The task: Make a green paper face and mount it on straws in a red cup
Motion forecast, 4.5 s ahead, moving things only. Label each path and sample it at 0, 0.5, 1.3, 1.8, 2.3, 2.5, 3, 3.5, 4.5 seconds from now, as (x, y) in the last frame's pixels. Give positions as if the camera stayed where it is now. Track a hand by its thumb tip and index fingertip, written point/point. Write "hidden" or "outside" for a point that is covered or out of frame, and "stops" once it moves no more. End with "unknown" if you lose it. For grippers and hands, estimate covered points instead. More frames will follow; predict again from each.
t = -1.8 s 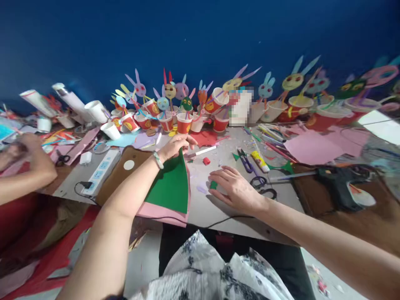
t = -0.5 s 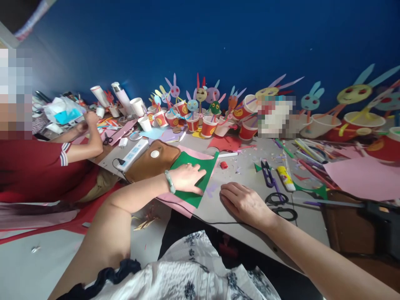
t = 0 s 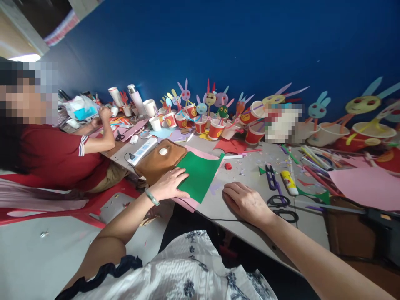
green paper sheet: (199, 175) (187, 159) (200, 176) (201, 180) stops
left hand: (189, 197)/(189, 176) (173, 170)/(171, 176) (214, 161)/(215, 158) (220, 144)/(220, 146) (241, 161)/(252, 158) (243, 164)/(246, 167) (232, 170)/(235, 172) (234, 180)/(224, 178) (258, 148)/(254, 148)

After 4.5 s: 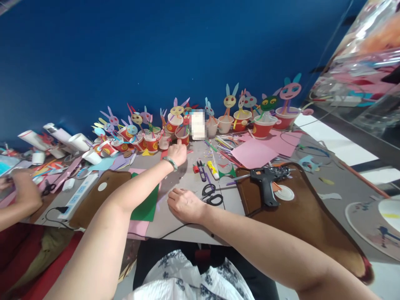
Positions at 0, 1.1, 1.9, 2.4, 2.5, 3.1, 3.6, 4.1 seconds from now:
left hand: (184, 151)/(183, 151) (174, 150)/(176, 150) (169, 185)/(170, 185) (169, 187)/(171, 188) (171, 191)/(172, 186) (170, 184)/(170, 184) (166, 180)/(168, 178) (168, 181)/(170, 180)
right hand: (170, 205)/(173, 206) (169, 205)/(173, 206) (176, 185)/(177, 187) (175, 183)/(177, 184) (176, 182)/(177, 183) (174, 185)/(174, 182) (169, 149)/(175, 145) (169, 145)/(172, 144)

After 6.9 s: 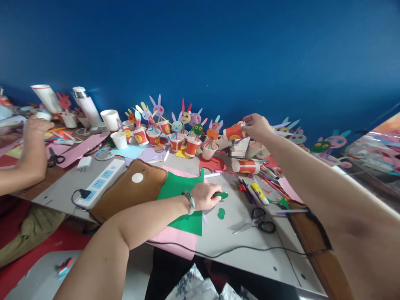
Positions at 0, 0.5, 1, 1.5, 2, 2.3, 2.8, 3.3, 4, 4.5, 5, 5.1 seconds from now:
red cup with yellow rabbit puppet: (235, 132) (228, 124) (215, 128) (222, 130) (218, 130) (221, 131) stops
red cup with red-faced puppet: (246, 167) (246, 167) (246, 167) (246, 167) (246, 167) (246, 167) (246, 167) (237, 161) (226, 153) stops
right hand: (241, 128)/(243, 121) (232, 121)/(230, 109) (223, 128)/(214, 115) (226, 132)/(221, 119) (219, 129)/(220, 125) (220, 134)/(222, 129) (243, 146)/(246, 143) unknown

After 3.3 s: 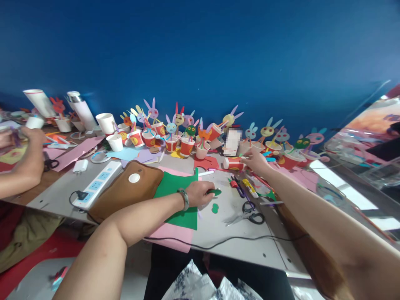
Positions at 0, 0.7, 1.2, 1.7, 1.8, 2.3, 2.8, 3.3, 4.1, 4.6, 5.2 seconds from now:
red cup with red-faced puppet: (228, 158) (218, 152) (219, 151) (220, 154) (219, 154) (220, 153) (219, 152) (212, 152) stops
left hand: (212, 194)/(213, 193) (213, 194)/(212, 195) (213, 194)/(212, 195) (213, 194)/(211, 195) (213, 194)/(211, 195) (213, 194)/(212, 195) (212, 194)/(211, 195) (213, 194)/(211, 195) (212, 189)/(211, 190) (219, 187)/(214, 187) (215, 189)/(215, 183)

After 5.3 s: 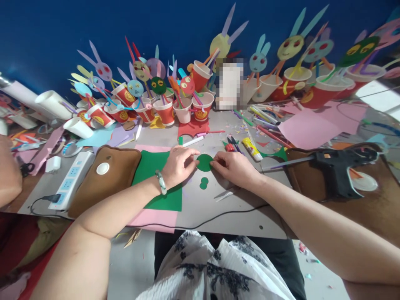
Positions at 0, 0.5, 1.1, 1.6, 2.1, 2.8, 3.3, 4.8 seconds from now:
left hand: (198, 160)/(200, 156) (202, 170)/(203, 170) (195, 165)/(199, 172) (196, 167)/(198, 172) (197, 168)/(199, 173) (191, 165)/(198, 167) (183, 165)/(196, 165) (191, 176)/(191, 175)
right hand: (213, 162)/(216, 167) (213, 164)/(216, 166) (213, 163)/(215, 167) (212, 164)/(217, 166) (211, 166)/(214, 167) (203, 175)/(204, 175) (193, 196)/(191, 186) (198, 209)/(194, 185)

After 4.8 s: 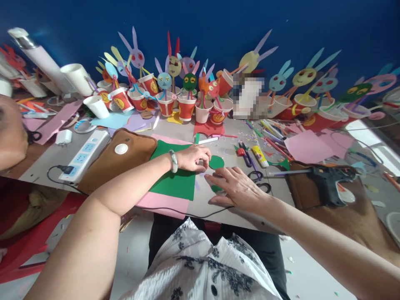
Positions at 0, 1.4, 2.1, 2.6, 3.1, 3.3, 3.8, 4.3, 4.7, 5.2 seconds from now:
yellow glue tube: (259, 156) (259, 156) (259, 156) (259, 156) (259, 156) (259, 156) (260, 156) (278, 136) (233, 163) (228, 169)
left hand: (205, 170)/(205, 169) (208, 165)/(209, 169) (209, 172)/(216, 170) (209, 169)/(213, 171) (202, 170)/(208, 176) stops
right hand: (211, 199)/(208, 179) (218, 202)/(213, 181) (226, 196)/(222, 175) (219, 193)/(215, 173) (221, 196)/(216, 177) (222, 199)/(218, 181) (259, 153)/(265, 154) (269, 134)/(278, 147) (224, 165)/(228, 166) (220, 170)/(222, 169)

